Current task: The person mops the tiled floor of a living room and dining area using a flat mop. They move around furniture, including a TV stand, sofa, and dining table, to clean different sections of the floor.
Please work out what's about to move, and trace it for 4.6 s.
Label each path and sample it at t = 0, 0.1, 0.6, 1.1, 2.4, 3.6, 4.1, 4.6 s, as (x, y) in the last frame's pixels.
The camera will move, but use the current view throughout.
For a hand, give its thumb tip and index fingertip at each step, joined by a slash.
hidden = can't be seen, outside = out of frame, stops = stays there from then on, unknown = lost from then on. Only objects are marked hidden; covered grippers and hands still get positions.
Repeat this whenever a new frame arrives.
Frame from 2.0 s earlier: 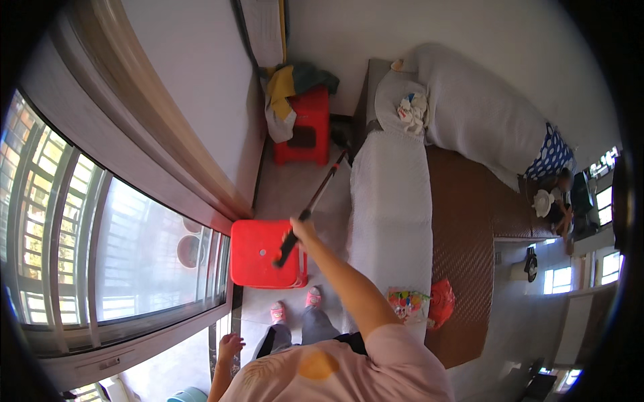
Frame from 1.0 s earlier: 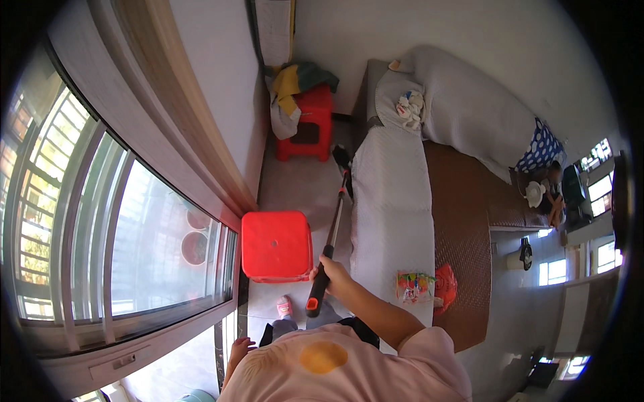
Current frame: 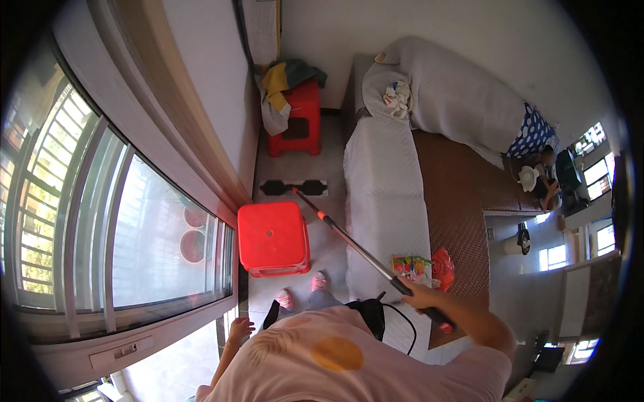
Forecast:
flat mop with black and orange handle: (337, 229) (342, 230) (351, 225) (350, 266) (326, 245) outside outside outside
left hand: (247, 319)/(248, 318) (252, 319)/(252, 318) (269, 292)/(270, 290) (266, 300)/(267, 300) (327, 255)/(322, 257) outside outside outside
right hand: (404, 299)/(400, 276) (424, 294)/(418, 272) (418, 295)/(418, 276) (377, 357)/(385, 335) (312, 306)/(319, 295) outside outside outside

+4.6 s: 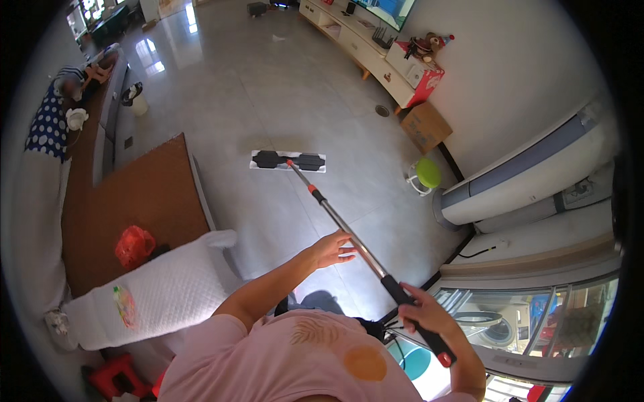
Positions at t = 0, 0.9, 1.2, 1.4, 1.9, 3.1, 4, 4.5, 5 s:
flat mop with black and orange handle: (330, 211) (337, 119) (281, 104) (267, 85) hidden outside outside (149, 4) (133, 11)
left hand: (350, 234)/(352, 236) (220, 242)/(222, 242) (189, 162)/(190, 163) (175, 102)/(176, 104) (180, 97)/(182, 97) (161, 41)/(162, 43) (144, 32)/(145, 32) (122, 33)/(122, 33) (120, 37)/(121, 37)
right hand: (401, 313)/(403, 287) (365, 126)/(370, 128) (314, 111)/(314, 114) (295, 85)/(295, 87) (263, 35)/(263, 36) outside outside (151, 4)/(152, 3) (135, 10)/(136, 10)

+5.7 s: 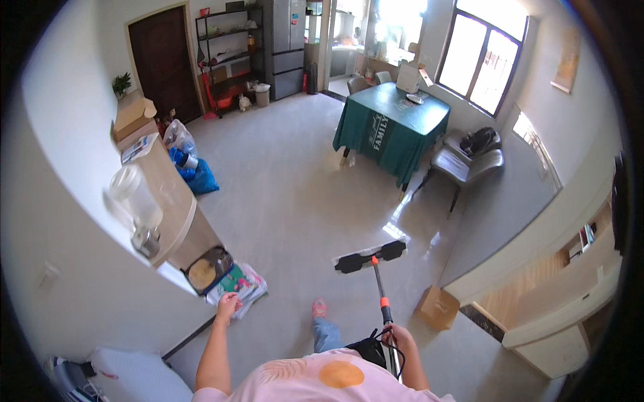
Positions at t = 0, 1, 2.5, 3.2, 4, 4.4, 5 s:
flat mop with black and orange handle: (385, 305) (298, 141) (209, 105) (202, 100) (192, 95) (182, 98) (184, 96)
left hand: (233, 300)/(234, 299) (221, 216)/(222, 217) (199, 140)/(200, 143) (194, 104)/(195, 106) (186, 100)/(187, 102) (185, 100)/(186, 102) (176, 103)/(177, 104)
right hand: (386, 327)/(386, 329) (304, 147)/(304, 149) (215, 103)/(218, 103) (215, 91)/(216, 94) (202, 90)/(203, 91) (192, 93)/(192, 93) (193, 91)/(194, 92)

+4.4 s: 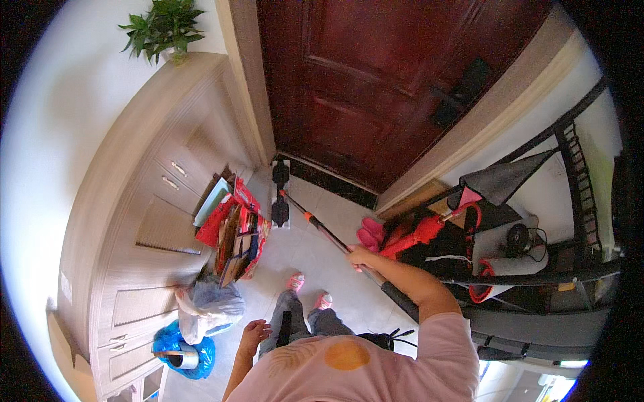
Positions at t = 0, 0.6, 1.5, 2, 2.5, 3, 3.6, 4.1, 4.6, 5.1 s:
flat mop with black and orange handle: (318, 225) (325, 232) (349, 304) (344, 359) (348, 356) (336, 335) (331, 346) (318, 387) (343, 399) outside
left hand: (262, 323)/(265, 321) (257, 267)/(260, 266) (287, 304)/(288, 303) (282, 340)/(283, 338) (278, 335)/(279, 334) (286, 331)/(286, 329) (326, 371)/(321, 378) (312, 398)/outside outside outside
right hand: (345, 256)/(345, 256) (343, 275)/(344, 276) (349, 344)/(350, 346) (343, 398)/(342, 399) (341, 393)/(340, 394) (326, 370)/(327, 369) outside outside outside outside

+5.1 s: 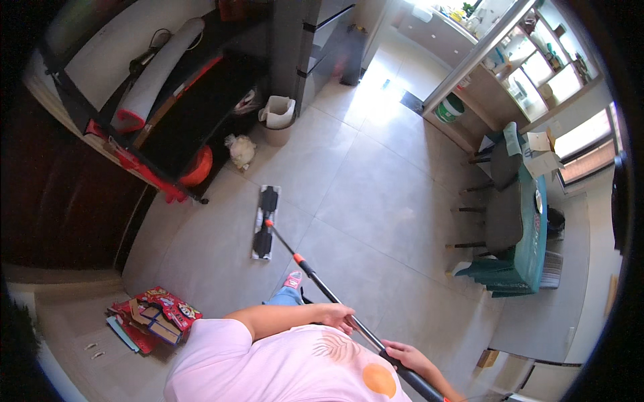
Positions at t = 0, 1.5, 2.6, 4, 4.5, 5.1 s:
flat mop with black and orange handle: (310, 273) (382, 157) (377, 122) (387, 144) (427, 159) (382, 91)
left hand: (353, 311)/(354, 325) (403, 189)/(408, 198) (395, 151)/(401, 159) (396, 181)/(394, 190) (438, 201)/(435, 210) (387, 123)/(385, 131)
right hand: (386, 346)/(380, 339) (444, 201)/(437, 201) (436, 150)/(427, 150) (440, 201)/(431, 203) (479, 229)/(472, 228) (434, 136)/(427, 140)

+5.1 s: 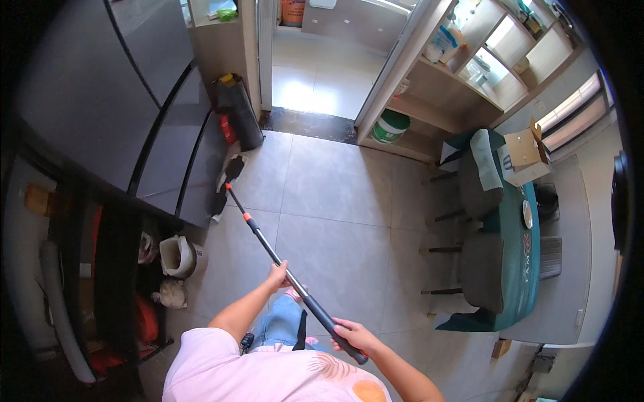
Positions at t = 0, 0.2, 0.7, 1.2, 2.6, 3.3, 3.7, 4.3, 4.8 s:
flat mop with black and orange handle: (258, 233) (257, 233) (320, 260) (318, 197) (360, 332) (356, 368) (385, 328) (422, 248) (384, 321)
left hand: (286, 262)/(288, 271) (286, 268)/(288, 279) (346, 311)/(340, 322) (323, 247)/(314, 247) (335, 371)/(331, 375) outside (352, 388)/(345, 391) (395, 287)/(391, 286) (351, 346)/(346, 348)
right hand: (337, 330)/(333, 322) (331, 338)/(328, 329) (374, 401)/(370, 391) (324, 300)/(326, 292) outside outside outside (391, 321)/(392, 317) outside

